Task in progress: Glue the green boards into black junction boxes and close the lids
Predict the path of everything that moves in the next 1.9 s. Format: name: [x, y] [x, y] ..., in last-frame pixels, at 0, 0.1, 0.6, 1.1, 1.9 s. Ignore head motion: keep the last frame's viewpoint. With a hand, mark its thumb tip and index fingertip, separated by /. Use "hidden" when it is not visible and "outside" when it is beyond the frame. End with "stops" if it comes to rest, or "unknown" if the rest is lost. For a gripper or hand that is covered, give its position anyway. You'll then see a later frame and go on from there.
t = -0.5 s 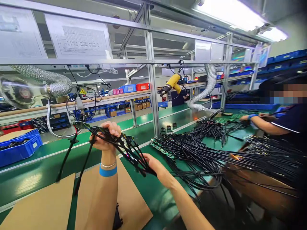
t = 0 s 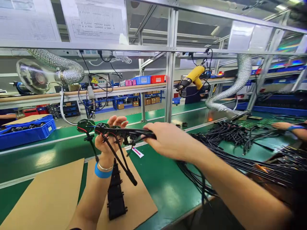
round green circuit board with black cables: [85, 126] [85, 137] [70, 136] [76, 138] [112, 130]
round green circuit board with black cables: [102, 128] [101, 134] [84, 134] [89, 135] [121, 133]
round green circuit board with black cables: [115, 131] [114, 131] [95, 132] [99, 133] [131, 136]
round green circuit board with black cables: [127, 134] [126, 131] [106, 131] [110, 133] [140, 140]
round green circuit board with black cables: [137, 136] [135, 130] [113, 130] [118, 133] [150, 142]
left hand: [105, 131]/[116, 118] [105, 138]/[114, 125] [100, 134]/[105, 135] [114, 137]/[116, 133] [137, 139]/[143, 144]
right hand: [147, 135]/[146, 131] [140, 127]/[141, 127] [119, 128]/[123, 130] [119, 131]/[122, 132] [152, 133]/[157, 139]

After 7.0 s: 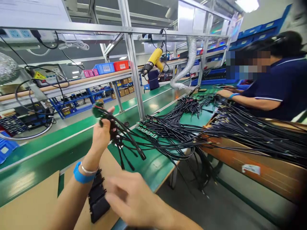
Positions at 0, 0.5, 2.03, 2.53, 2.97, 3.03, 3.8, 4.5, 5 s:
round green circuit board with black cables: [98, 109] outside [33, 158] [75, 165] [87, 160] [85, 156] [99, 171] [92, 160] [92, 164]
round green circuit board with black cables: [106, 118] [24, 158] [45, 157] [82, 175] [91, 173] [89, 168] [102, 183] [96, 181] [96, 181]
round green circuit board with black cables: [112, 127] [44, 149] [45, 160] [81, 186] [89, 181] [87, 177] [103, 194] [95, 189] [95, 189]
round green circuit board with black cables: [116, 133] [44, 153] [20, 170] [71, 196] [81, 183] [80, 179] [99, 204] [85, 191] [85, 191]
round green circuit board with black cables: [119, 138] [90, 133] [62, 159] [66, 206] [76, 187] [75, 182] [102, 220] hidden hidden
left hand: [105, 118]/[117, 116] outside/[51, 132] [68, 166]/[86, 162] [68, 199]/[73, 211] [83, 185]/[86, 201] [81, 182]/[83, 196] [65, 224]/[82, 180] [77, 171]/[79, 173] [76, 176]/[77, 177]
right hand: [111, 203]/[102, 190] [116, 170]/[113, 147] [63, 140]/[80, 139] unknown

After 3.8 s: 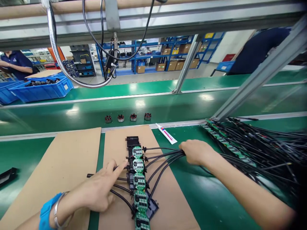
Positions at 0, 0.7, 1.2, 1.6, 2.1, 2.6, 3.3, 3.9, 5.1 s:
round green circuit board with black cables: [138, 152] [134, 137] [132, 140] stops
round green circuit board with black cables: [138, 165] [138, 166] [138, 166] [138, 169] [135, 152] [135, 149] stops
round green circuit board with black cables: [140, 181] [138, 180] [138, 180] [138, 180] [138, 180] [140, 184] [134, 164] stops
round green circuit board with black cables: [141, 201] [136, 188] [136, 188] [136, 188] [136, 188] [136, 188] [136, 188] [140, 214] [141, 182]
round green circuit board with black cables: [142, 222] hidden hidden hidden hidden hidden hidden [131, 210] [131, 210]
left hand: [106, 197]/[127, 161] [119, 141]/[120, 144] [117, 145]/[116, 146] [127, 168]/[130, 167] [126, 152]/[124, 154] [126, 182]/[129, 180] [122, 163]/[120, 166] [129, 218]/[131, 197] [125, 180]/[124, 184]
right hand: [186, 161]/[181, 154] [141, 140]/[143, 139] [143, 142]/[140, 143] [140, 172]/[139, 167] [148, 149]/[148, 153] [141, 189]/[140, 184] [142, 163]/[143, 161] [141, 217]/[139, 213] [152, 175]/[156, 180]

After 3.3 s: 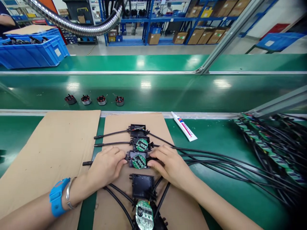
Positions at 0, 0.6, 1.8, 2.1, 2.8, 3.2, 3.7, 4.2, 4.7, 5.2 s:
round green circuit board with black cables: [144, 215] outside [147, 186] [145, 184] [143, 179] stops
round green circuit board with black cables: hidden outside outside outside outside outside [137, 213] [146, 214] [140, 215] hidden
black junction box: [159, 222] [159, 222] [159, 222] [159, 222] [159, 222] [154, 224] [140, 213] [140, 213] [140, 213] hidden
left hand: [125, 158]/[122, 161] [129, 227]/[133, 203] [127, 182]/[126, 184] [124, 180]/[123, 184] [122, 221]/[127, 214] outside [112, 197]/[112, 199] [119, 202]/[119, 207] [117, 159]/[117, 160] [121, 128]/[120, 129]
right hand: [149, 161]/[150, 157] outside [161, 178]/[165, 183] [161, 178]/[165, 183] [166, 200]/[160, 198] [182, 208]/[181, 215] [175, 219]/[177, 227] [182, 212]/[181, 220] [168, 164]/[165, 166] [160, 130]/[159, 131]

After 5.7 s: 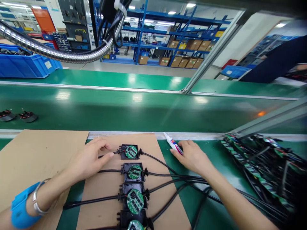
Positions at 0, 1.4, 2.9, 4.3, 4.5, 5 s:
white glue tube: [174, 145] [126, 135] [129, 140] [126, 150] [125, 150] [131, 154]
left hand: [111, 152]/[109, 151] [129, 184]/[135, 168] [128, 182]/[133, 166] [128, 215]/[141, 192] [128, 215]/[141, 191] [127, 225]/[140, 194]
right hand: [174, 147]/[179, 148] [126, 119]/[127, 129] [130, 125]/[131, 137] [129, 132]/[132, 146] [126, 134]/[129, 147] [132, 138]/[136, 152]

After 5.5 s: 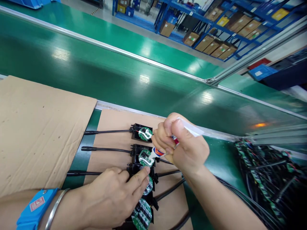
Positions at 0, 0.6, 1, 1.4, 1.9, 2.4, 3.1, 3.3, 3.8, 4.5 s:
white glue tube: [173, 141] [186, 174] [170, 178] [182, 188] [178, 174] outside outside outside outside hidden
left hand: [132, 203]/[149, 180] [134, 225]/[149, 214] [134, 222]/[147, 209] [136, 225]/[147, 210] [135, 222]/[147, 209] unknown
right hand: [177, 119]/[175, 137] [206, 151]/[193, 172] [175, 155]/[170, 176] [195, 168]/[185, 188] [188, 153]/[180, 172] [207, 220]/outside outside outside [186, 226]/outside unknown

